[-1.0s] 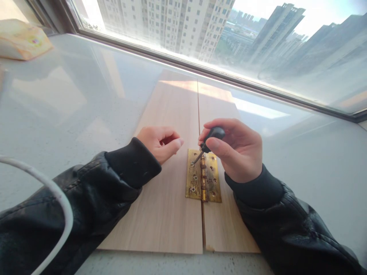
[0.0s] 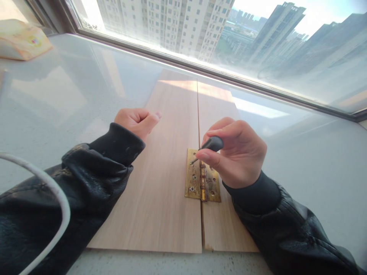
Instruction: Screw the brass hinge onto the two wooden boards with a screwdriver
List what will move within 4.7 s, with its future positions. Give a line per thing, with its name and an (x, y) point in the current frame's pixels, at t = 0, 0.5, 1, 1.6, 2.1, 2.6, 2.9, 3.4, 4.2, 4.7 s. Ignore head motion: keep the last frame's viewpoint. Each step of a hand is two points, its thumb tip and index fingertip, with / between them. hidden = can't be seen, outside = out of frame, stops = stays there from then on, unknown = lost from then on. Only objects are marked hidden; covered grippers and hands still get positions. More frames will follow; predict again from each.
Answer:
stubby black-handled screwdriver: (210, 146) (209, 144) (210, 147) (209, 149) (205, 146) (215, 147) (216, 148) (218, 151) (221, 156) (206, 151)
right hand: (194, 157)/(211, 141) (197, 153)/(207, 138) (198, 155)/(210, 142) (203, 159)/(207, 139) (210, 132)/(198, 135) (214, 132)/(210, 148) (215, 133)/(212, 147) (216, 136)/(215, 153) (209, 141)/(222, 159) (208, 132)/(206, 140)

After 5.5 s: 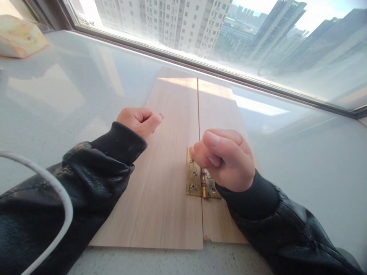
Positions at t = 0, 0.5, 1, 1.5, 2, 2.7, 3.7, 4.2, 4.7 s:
stubby black-handled screwdriver: (220, 162) (208, 151) (225, 155) (215, 155) (220, 148) (215, 136) (207, 141) (221, 165) (210, 145)
right hand: (203, 135)/(221, 165) (203, 129)/(228, 157) (204, 150)/(236, 169) (206, 161)/(214, 157) (203, 149)/(220, 156) (205, 133)/(210, 135) (212, 129)/(205, 125) (205, 149)/(201, 160) (217, 119)/(205, 135)

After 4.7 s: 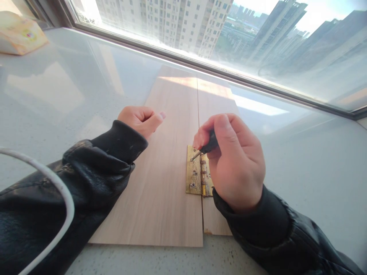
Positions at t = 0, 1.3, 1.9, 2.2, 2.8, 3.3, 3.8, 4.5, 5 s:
stubby black-handled screwdriver: (210, 143) (222, 159) (216, 143) (213, 142) (207, 139) (214, 143) (213, 134) (203, 144) (212, 137)
right hand: (219, 117)/(206, 134) (212, 126)/(217, 163) (216, 117)/(207, 139) (200, 138)/(213, 179) (212, 119)/(206, 124) (204, 123)/(208, 144) (196, 133)/(201, 134) (202, 119)/(200, 132) (212, 121)/(211, 130)

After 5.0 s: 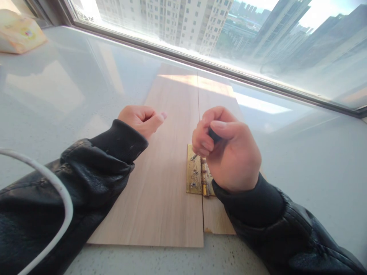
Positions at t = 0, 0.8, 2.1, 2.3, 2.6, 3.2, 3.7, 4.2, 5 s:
stubby black-handled screwdriver: (213, 136) (220, 142) (221, 148) (215, 145) (208, 142) (208, 138) (227, 151) (214, 139) (216, 144)
right hand: (213, 119)/(211, 129) (211, 127)/(205, 129) (211, 127)/(212, 148) (214, 122)/(213, 140) (217, 114)/(203, 136) (214, 124)/(204, 121) (214, 140)/(216, 152) (216, 118)/(206, 136) (212, 118)/(207, 126)

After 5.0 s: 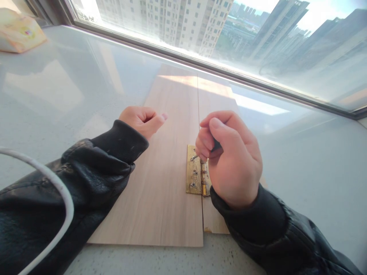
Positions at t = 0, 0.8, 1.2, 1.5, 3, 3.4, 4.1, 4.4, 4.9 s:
stubby black-handled screwdriver: (216, 144) (215, 131) (209, 137) (205, 140) (208, 135) (225, 144) (219, 142) (220, 141) (222, 140)
right hand: (213, 119)/(207, 127) (198, 133)/(206, 130) (200, 135)/(205, 144) (204, 118)/(198, 118) (213, 112)/(203, 115) (217, 127)/(221, 145) (215, 124)/(211, 122) (215, 125)/(212, 128) (217, 118)/(214, 129)

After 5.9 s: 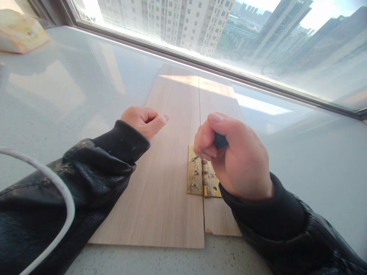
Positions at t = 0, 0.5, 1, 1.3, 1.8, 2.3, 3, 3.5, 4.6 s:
stubby black-handled screwdriver: (219, 141) (226, 143) (211, 139) (228, 149) (210, 139) (212, 142) (213, 137) (209, 138) (206, 140)
right hand: (211, 112)/(211, 148) (217, 112)/(220, 148) (213, 116)/(206, 128) (215, 125)/(218, 148) (212, 116)/(218, 118) (216, 123)/(215, 130) (203, 133)/(221, 125) (218, 126)/(207, 122) (214, 132)/(202, 129)

